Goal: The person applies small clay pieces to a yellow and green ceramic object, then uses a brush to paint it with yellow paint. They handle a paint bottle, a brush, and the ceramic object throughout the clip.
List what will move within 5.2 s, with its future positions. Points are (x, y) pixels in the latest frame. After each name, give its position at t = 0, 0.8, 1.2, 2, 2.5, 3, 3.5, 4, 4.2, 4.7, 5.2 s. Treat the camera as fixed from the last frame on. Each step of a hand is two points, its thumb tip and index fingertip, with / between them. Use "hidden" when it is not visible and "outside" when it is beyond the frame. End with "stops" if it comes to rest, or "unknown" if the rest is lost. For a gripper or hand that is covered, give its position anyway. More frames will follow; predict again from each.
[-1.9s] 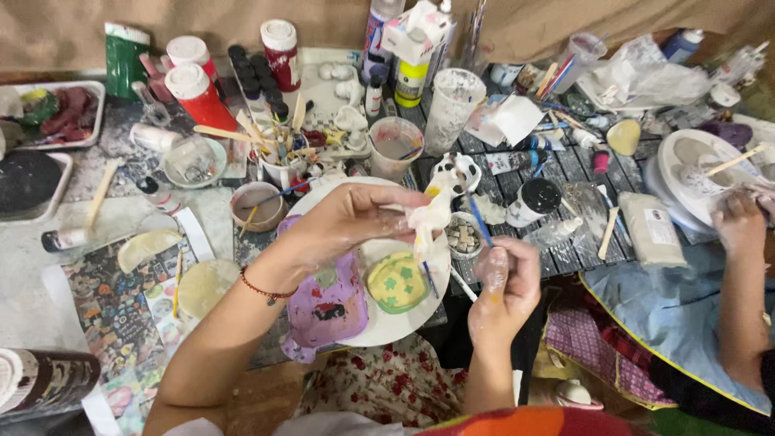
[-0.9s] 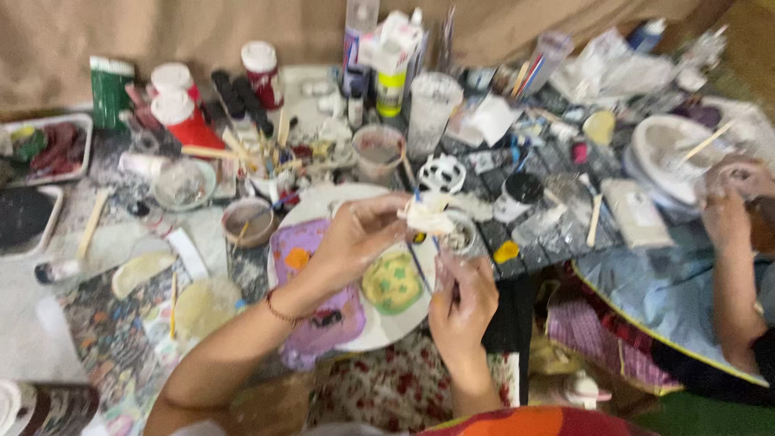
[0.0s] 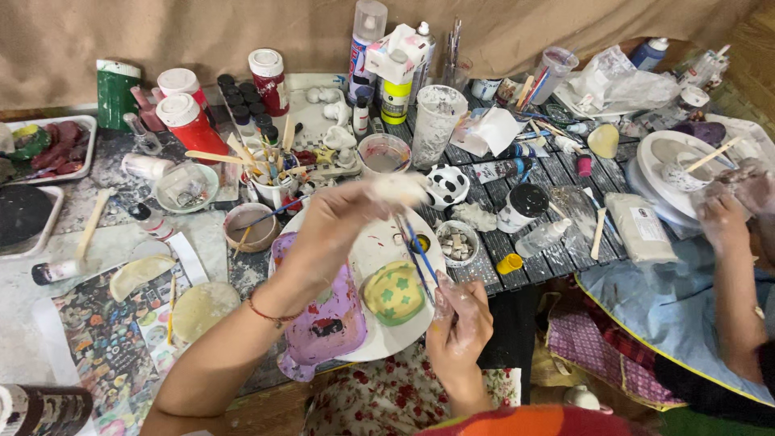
blue-handled fine paintbrush: (420, 251) (436, 238) (437, 241) (413, 257) (415, 256) (412, 204) (399, 202) (416, 242) (418, 246) (457, 252) (469, 253)
crumpled paint-stained tissue: (398, 189) (419, 216) (420, 224) (396, 226) (321, 157) (412, 228) (413, 225) (406, 217) (387, 189) (392, 196) (367, 179)
left hand: (381, 203)/(394, 187) (400, 236)/(415, 219) (397, 224)/(417, 226) (394, 230)/(397, 221) (332, 167)/(348, 158) (411, 246)/(422, 228) (411, 239)/(419, 229) (404, 229)/(411, 224) (374, 201)/(384, 191) (383, 212)/(396, 194) (368, 196)/(372, 178)
right hand: (442, 291)/(444, 280) (446, 280)/(449, 267) (450, 283)/(451, 271) (424, 289)/(427, 276) (437, 284)/(437, 272) (429, 248)/(429, 237) (423, 255)/(425, 238) (432, 272)/(431, 251) (443, 280)/(442, 260) (483, 278)/(484, 266) (492, 274)/(490, 265)

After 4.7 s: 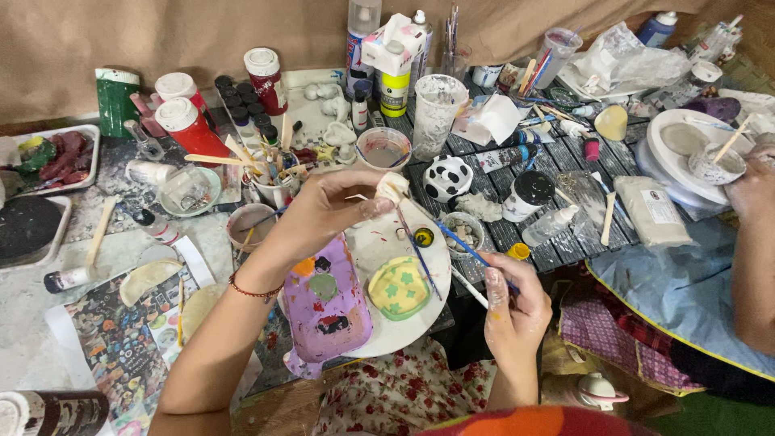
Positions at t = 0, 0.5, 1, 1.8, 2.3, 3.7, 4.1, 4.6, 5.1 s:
blue-handled fine paintbrush: (461, 243) (474, 244) (465, 247) (461, 238) (459, 234) (466, 239) (354, 131) (294, 109) (306, 120)
crumpled paint-stained tissue: (391, 189) (365, 172) (399, 209) (334, 160) (350, 171) hidden hidden hidden hidden
left hand: (382, 206)/(395, 187) (367, 191)/(369, 172) (389, 227)/(401, 204) (335, 169)/(326, 147) (339, 175)/(342, 157) (405, 234)/(408, 220) (328, 169)/(326, 151) (291, 146)/(287, 137) (295, 153)/(296, 143)
right hand: (488, 269)/(489, 257) (498, 264)/(496, 255) (490, 266)/(490, 257) (490, 258)/(492, 250) (488, 256)/(491, 248) (491, 261)/(501, 250) (410, 168)/(423, 176) (353, 126)/(356, 126) (352, 175)/(358, 164)

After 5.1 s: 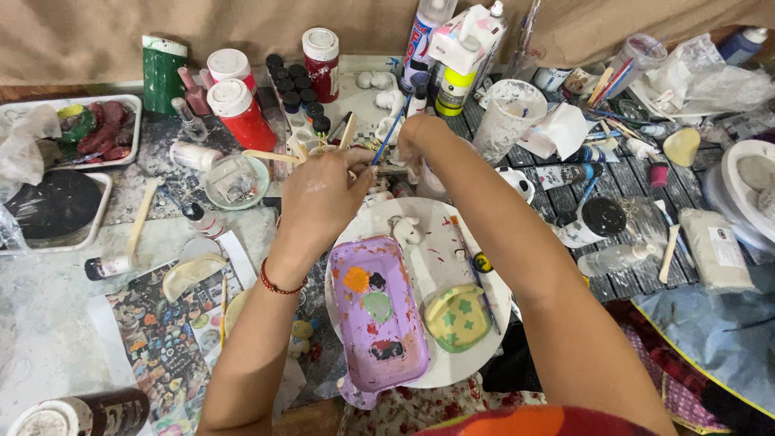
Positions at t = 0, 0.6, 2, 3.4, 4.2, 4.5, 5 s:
blue-handled fine paintbrush: (386, 137) (442, 162) (485, 192) (576, 303) (638, 281) (632, 246) (496, 208)
crumpled paint-stained tissue: hidden (503, 118) (465, 196) stops
left hand: (371, 172)/(371, 159) (432, 194)/(430, 179) (465, 230)/(460, 220) (518, 302)/(522, 288) (460, 231)/(454, 217) (435, 210)/(448, 162) (369, 191)/(364, 167)
right hand: (409, 187)/(414, 173) (504, 124)/(508, 100) (485, 186)/(484, 165) (619, 310)/(598, 305) (664, 296)/(641, 281) (650, 270)/(628, 247) (479, 212)/(487, 204)

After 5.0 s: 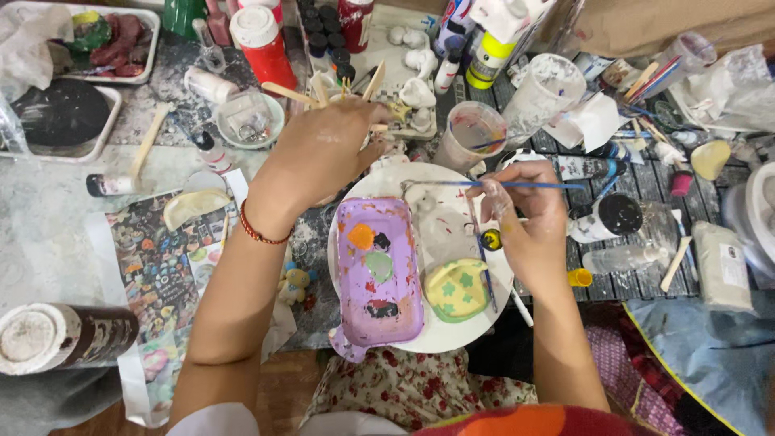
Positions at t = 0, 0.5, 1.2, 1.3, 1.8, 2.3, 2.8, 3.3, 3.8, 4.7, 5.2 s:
blue-handled fine paintbrush: (515, 184) (655, 195) (619, 294) (614, 289) (625, 272) (627, 343) (603, 333) (634, 386) (666, 408) (577, 351) (573, 339)
small yellow paint bottle: (579, 279) (579, 279) (579, 279) (579, 279) (579, 279) (579, 279) (589, 293) (530, 292) (492, 231) (490, 248) (489, 248)
left hand: (384, 147)/(383, 120) (474, 206)/(494, 142) (464, 251)/(450, 234) (464, 247)/(455, 232) (453, 204)/(443, 185) (491, 261)/(492, 244) (573, 295)/(593, 282) (544, 310)/(585, 284) (499, 247)/(523, 223) (497, 265)/(519, 244) (496, 264)/(517, 244)
right hand: (496, 186)/(506, 179) (681, 229)/(654, 194) (633, 297)/(622, 291) (624, 292)/(617, 286) (633, 270)/(629, 266) (593, 307)/(626, 334) (571, 300)/(607, 321) (564, 338)/(616, 336) outside/(699, 391) (563, 331)/(574, 327) (558, 318)/(568, 316)

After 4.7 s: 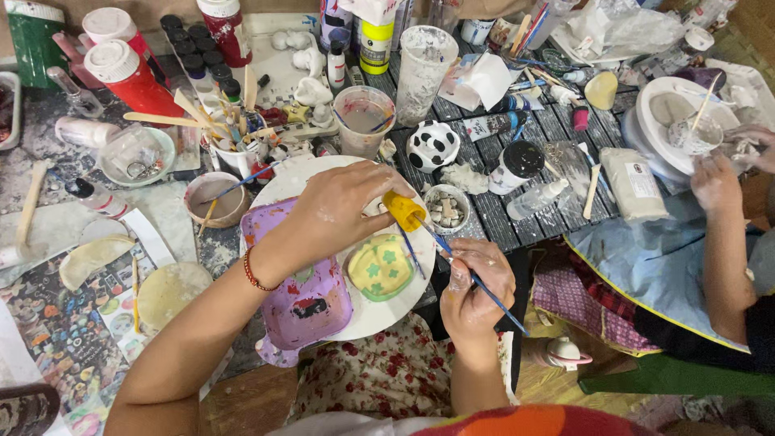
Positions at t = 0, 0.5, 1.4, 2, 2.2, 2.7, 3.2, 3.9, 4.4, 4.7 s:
blue-handled fine paintbrush: (472, 275) (471, 267) (395, 272) (393, 280) (393, 282) (387, 286) (378, 285) (373, 298) (375, 301) (397, 301)
small yellow paint bottle: (403, 211) (403, 211) (340, 174) (346, 188) (350, 190) (358, 194) (358, 192) (360, 185) (368, 188) (369, 192)
left hand: (393, 220)/(403, 194) (393, 220)/(403, 195) (318, 188)/(324, 162) (310, 201)/(322, 179) (312, 205)/(325, 182) (320, 210)/(331, 186) (324, 211)/(340, 182) (322, 206)/(333, 174) (326, 209)/(336, 180) (330, 209)/(342, 182)
right hand: (455, 261)/(467, 255) (453, 252)/(463, 248) (384, 269)/(399, 268) (378, 277)/(394, 274) (375, 279)/(391, 275) (369, 283)/(382, 277) (366, 285)/(378, 278) (358, 295)/(370, 290) (357, 298)/(372, 292) (379, 296)/(387, 288)

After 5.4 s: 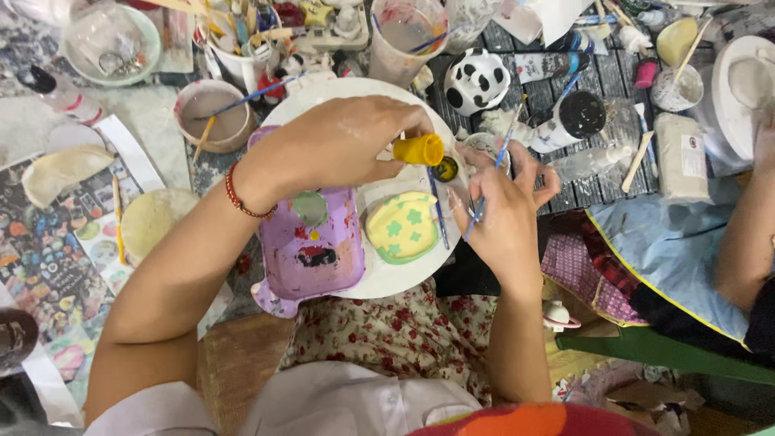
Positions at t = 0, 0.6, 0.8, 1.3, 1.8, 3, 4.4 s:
blue-handled fine paintbrush: (494, 170) (532, 165) (531, 177) (537, 176) (538, 155) (487, 27) hidden
small yellow paint bottle: (419, 150) (441, 160) (441, 163) (447, 172) (460, 162) (404, 33) outside
black bottle cap with yellow paint inside: (444, 170) (477, 165) (480, 172) (482, 182) (493, 162) hidden outside
left hand: (396, 169)/(417, 134) (417, 180)/(447, 143) (417, 179)/(450, 147) (429, 186)/(461, 152) (449, 182)/(473, 146) (399, 65)/outside outside
right hand: (452, 194)/(468, 178) (465, 189)/(506, 199) (463, 190)/(509, 205) (470, 205)/(523, 208) (482, 180)/(523, 170) (439, 4)/(462, 6) outside

